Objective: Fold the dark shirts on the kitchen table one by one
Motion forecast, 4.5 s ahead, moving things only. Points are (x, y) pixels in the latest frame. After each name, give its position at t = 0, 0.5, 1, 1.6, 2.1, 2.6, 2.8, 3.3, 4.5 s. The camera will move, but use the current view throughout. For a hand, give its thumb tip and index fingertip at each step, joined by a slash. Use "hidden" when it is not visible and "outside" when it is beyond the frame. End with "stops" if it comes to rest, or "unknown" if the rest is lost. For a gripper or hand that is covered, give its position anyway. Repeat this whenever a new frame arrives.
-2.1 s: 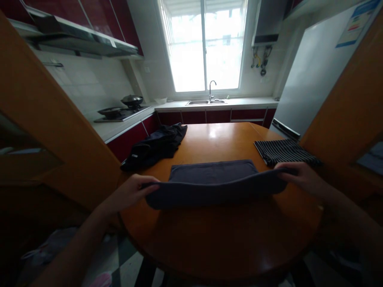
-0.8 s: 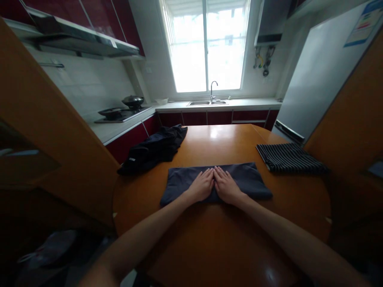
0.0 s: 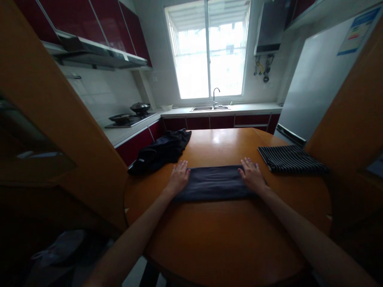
gray-blue shirt: (215, 183) (220, 181) (219, 181) (218, 182) (218, 184) (217, 140) (218, 155) (217, 183) (215, 183)
left hand: (190, 171)/(190, 163) (215, 193)/(219, 180) (210, 187)/(212, 177) (188, 172)/(185, 171) (185, 173)/(183, 171) (179, 139)/(178, 139) (180, 159)/(180, 159) (179, 186)/(183, 181) (187, 175)/(182, 167)
right hand: (239, 170)/(240, 161) (220, 187)/(216, 176) (224, 181)/(223, 173) (246, 166)/(248, 166) (248, 168)/(248, 166) (255, 136)/(256, 136) (259, 155)/(258, 156) (258, 189)/(257, 190) (240, 177)/(247, 169)

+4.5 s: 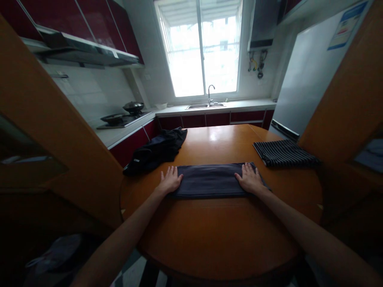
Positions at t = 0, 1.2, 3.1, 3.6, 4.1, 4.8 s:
gray-blue shirt: (212, 180) (213, 179) (213, 180) (209, 181) (205, 182) (202, 182)
left hand: (184, 173)/(179, 166) (221, 173)/(222, 164) (206, 150)/(211, 149) (202, 169)/(202, 160) (193, 176)/(192, 163) (188, 180)/(188, 165)
right hand: (236, 173)/(243, 165) (252, 160)/(253, 162) (211, 155)/(213, 154) (220, 155)/(217, 154) (215, 163)/(215, 164) (214, 165)/(215, 162)

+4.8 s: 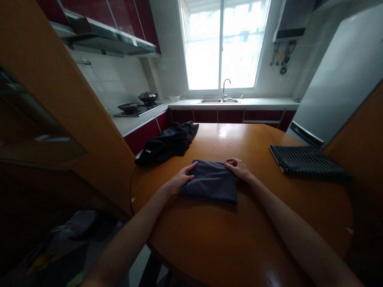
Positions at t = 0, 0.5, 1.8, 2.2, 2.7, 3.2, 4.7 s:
left hand: (197, 177)/(198, 162) (196, 178)/(197, 163) (216, 179)/(215, 166) (214, 178)/(215, 166) (209, 176)/(208, 165) (214, 185)/(214, 173) (196, 165)/(193, 161)
right hand: (225, 164)/(226, 162) (227, 163)/(227, 160) (232, 202)/(217, 187) (230, 200)/(220, 186) (224, 171)/(226, 164) (219, 177)/(219, 165) (237, 166)/(236, 164)

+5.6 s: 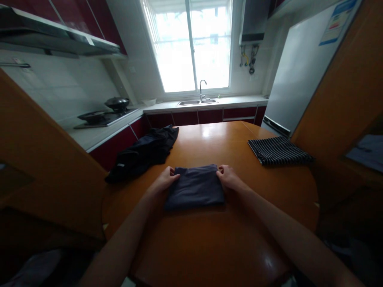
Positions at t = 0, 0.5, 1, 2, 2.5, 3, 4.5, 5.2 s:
gray-blue shirt: (196, 187) (196, 187) (195, 186) (204, 191) (208, 185) (249, 158) (301, 144) (276, 148)
left hand: (182, 175)/(176, 172) (184, 173)/(180, 165) (183, 166)/(182, 169) (204, 183)/(205, 172) (186, 163)/(189, 153) (218, 165)/(224, 154) (286, 131)/(281, 132) (265, 136)/(260, 138)
right hand: (217, 172)/(216, 171) (214, 173)/(216, 171) (215, 173)/(218, 165) (202, 176)/(198, 179) (209, 155)/(209, 160) (258, 127)/(255, 134) (323, 119)/(319, 112) (284, 132)/(282, 129)

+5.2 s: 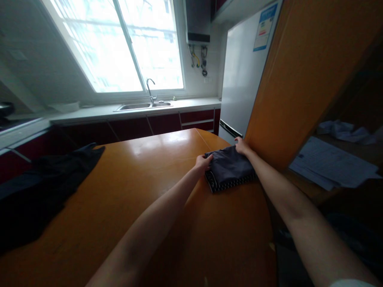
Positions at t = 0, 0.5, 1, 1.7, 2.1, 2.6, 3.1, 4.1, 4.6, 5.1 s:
gray-blue shirt: (230, 164) (232, 166) (230, 166) (230, 169) (229, 171) (223, 181) (221, 195) hidden hidden hidden
left hand: (216, 154)/(213, 156) (222, 170)/(217, 158) (220, 171)/(215, 158) (220, 163)/(211, 154) (231, 189)/(229, 176) (230, 205)/(230, 189) (156, 210)/(162, 199) (139, 253)/(145, 228) stops
right hand: (236, 144)/(234, 140) (239, 151)/(238, 145) (238, 152)/(239, 146) (231, 150)/(232, 144) (239, 163)/(244, 157) (230, 152)/(235, 149) (232, 163)/(233, 156) (147, 241)/(150, 221) stops

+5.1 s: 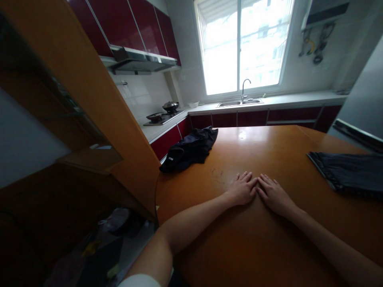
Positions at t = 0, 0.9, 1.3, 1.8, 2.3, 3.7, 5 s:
black shirt with white tag: (191, 150) (191, 150) (191, 150) (192, 150) (201, 143) (227, 163) (233, 190)
left hand: (258, 189)/(259, 178) (257, 189)/(259, 179) (210, 147)/(208, 140) (180, 154)/(180, 150) (209, 141)/(209, 134) (213, 157)/(211, 153) (233, 135)/(230, 135)
right hand: (258, 188)/(256, 178) (258, 188)/(257, 178) (259, 188)/(258, 179) (259, 189)/(258, 178) (259, 189)/(258, 179) (252, 186)/(249, 175) (273, 178)/(266, 182)

